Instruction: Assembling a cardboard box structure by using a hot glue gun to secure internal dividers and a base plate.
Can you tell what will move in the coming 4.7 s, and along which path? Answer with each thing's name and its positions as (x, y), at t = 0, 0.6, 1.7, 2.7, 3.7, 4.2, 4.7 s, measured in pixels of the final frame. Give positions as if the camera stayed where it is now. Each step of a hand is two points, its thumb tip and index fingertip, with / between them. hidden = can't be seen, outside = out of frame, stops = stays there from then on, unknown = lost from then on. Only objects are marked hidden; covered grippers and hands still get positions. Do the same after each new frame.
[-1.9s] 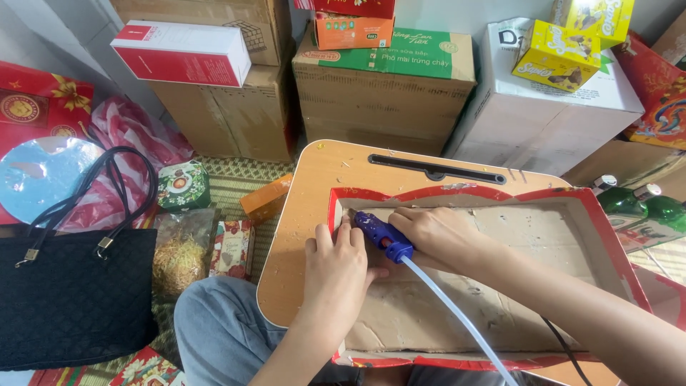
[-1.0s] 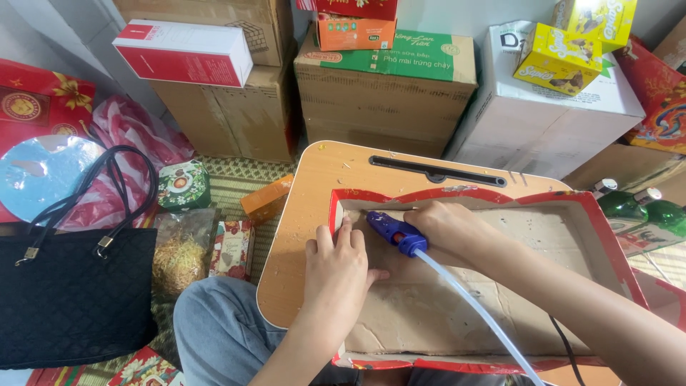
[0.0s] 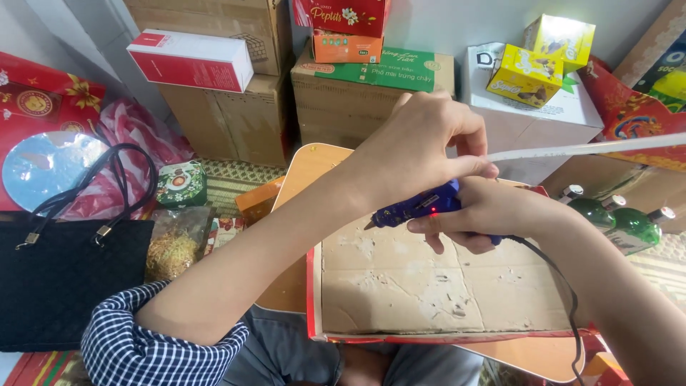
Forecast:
blue hot glue gun with glue stick: (422, 205) (425, 187) (396, 213) (368, 225) (377, 218) (384, 217) (385, 215)
left hand: (490, 171)/(475, 169) (401, 122)/(400, 159) (365, 271)/(357, 267) (362, 282)/(360, 256) stops
right hand: (418, 227)/(442, 246) (424, 213)/(425, 222) (393, 233)/(394, 218) (374, 242)/(378, 227) (379, 234)/(366, 219) (391, 235)/(382, 223) (386, 233)/(380, 221)

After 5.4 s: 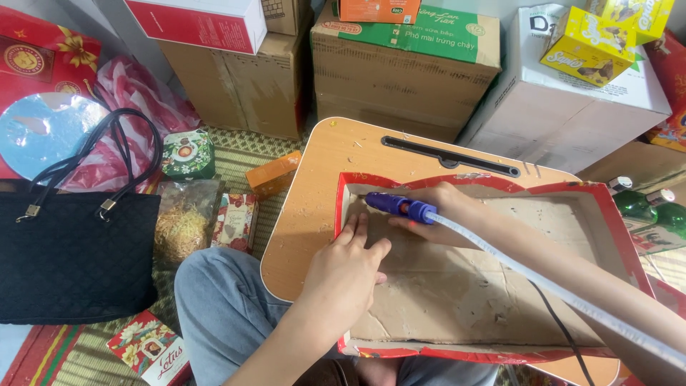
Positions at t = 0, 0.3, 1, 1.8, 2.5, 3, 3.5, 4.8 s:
blue hot glue gun with glue stick: (401, 207) (415, 201) (405, 206) (396, 218) (402, 213) (450, 212) (429, 222) (429, 216)
left hand: (383, 277)/(379, 248) (380, 276)/(376, 251) (381, 277)/(375, 250) (381, 278)/(381, 246) (381, 278)/(378, 250) (377, 274)/(375, 251) (408, 275)/(393, 224) (412, 289)/(391, 234)
right hand: (402, 228)/(388, 203) (415, 221)/(412, 211) (402, 226)/(393, 205) (419, 233)/(417, 224) (406, 235)/(383, 211) (448, 232)/(438, 210) (450, 233)/(447, 221) (439, 231)/(407, 207)

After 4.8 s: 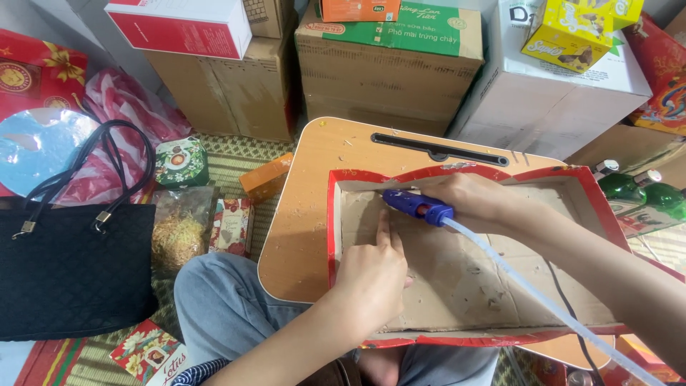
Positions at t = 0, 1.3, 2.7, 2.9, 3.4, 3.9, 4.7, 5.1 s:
blue hot glue gun with glue stick: (418, 206) (447, 204) (414, 205) (449, 205) (518, 223) (505, 244) (546, 235) (510, 201)
left hand: (406, 279)/(382, 226) (408, 279)/(385, 233) (411, 279)/(386, 223) (409, 280)/(387, 232) (328, 212)/(332, 239) (357, 256)/(339, 278) (383, 244)/(384, 252) (410, 245)/(401, 220)
right hand: (429, 220)/(396, 199) (471, 223)/(454, 207) (419, 228)/(389, 202) (465, 225)/(459, 213) (514, 246)/(522, 242) (518, 262)/(523, 257) (548, 252)/(559, 245) (519, 227)/(511, 212)

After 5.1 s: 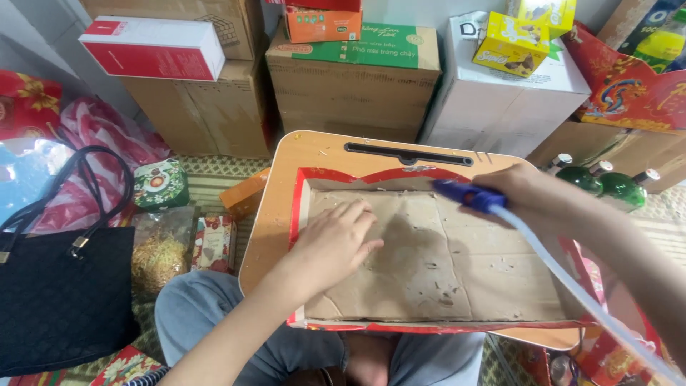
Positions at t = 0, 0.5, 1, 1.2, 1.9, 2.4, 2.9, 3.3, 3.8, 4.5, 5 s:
blue hot glue gun with glue stick: (469, 196) (408, 213) (409, 220) (409, 220) (408, 219) (413, 221) (408, 223) (401, 224) (407, 220) (443, 218) (428, 219)
left hand: (378, 242)/(369, 220) (379, 267)/(373, 219) (377, 269)/(374, 222) (377, 269)/(374, 223) (378, 268)/(374, 222) (376, 269)/(374, 221) (374, 270)/(374, 221) (377, 272)/(374, 223) (380, 270)/(376, 224) (338, 247)/(344, 238) (378, 253)/(365, 259)
right hand: (479, 219)/(471, 206) (422, 226)/(417, 203) (433, 233)/(422, 209) (435, 232)/(419, 206) (431, 235)/(423, 213) (444, 235)/(432, 215) (440, 237)/(429, 215) (430, 234)/(421, 216) (431, 226)/(423, 209) (461, 230)/(460, 212) (439, 229)/(441, 213)

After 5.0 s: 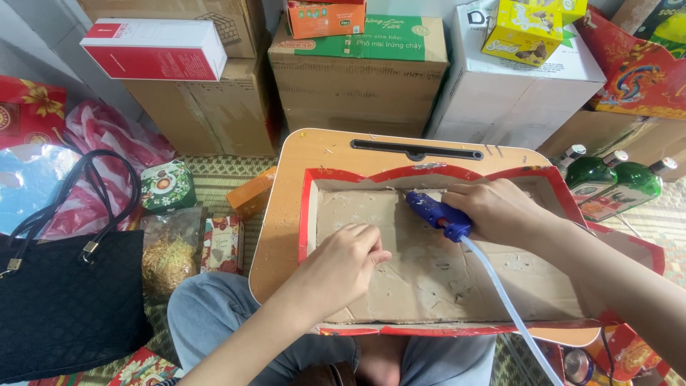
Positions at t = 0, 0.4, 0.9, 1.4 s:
blue hot glue gun with glue stick: (438, 214) (425, 213) (435, 207) (454, 208)
left hand: (389, 252)/(376, 259) (388, 262)/(377, 231) stops
right hand: (450, 225)/(452, 209) (441, 220)/(440, 208) (448, 216)/(454, 208) (476, 217)/(476, 213)

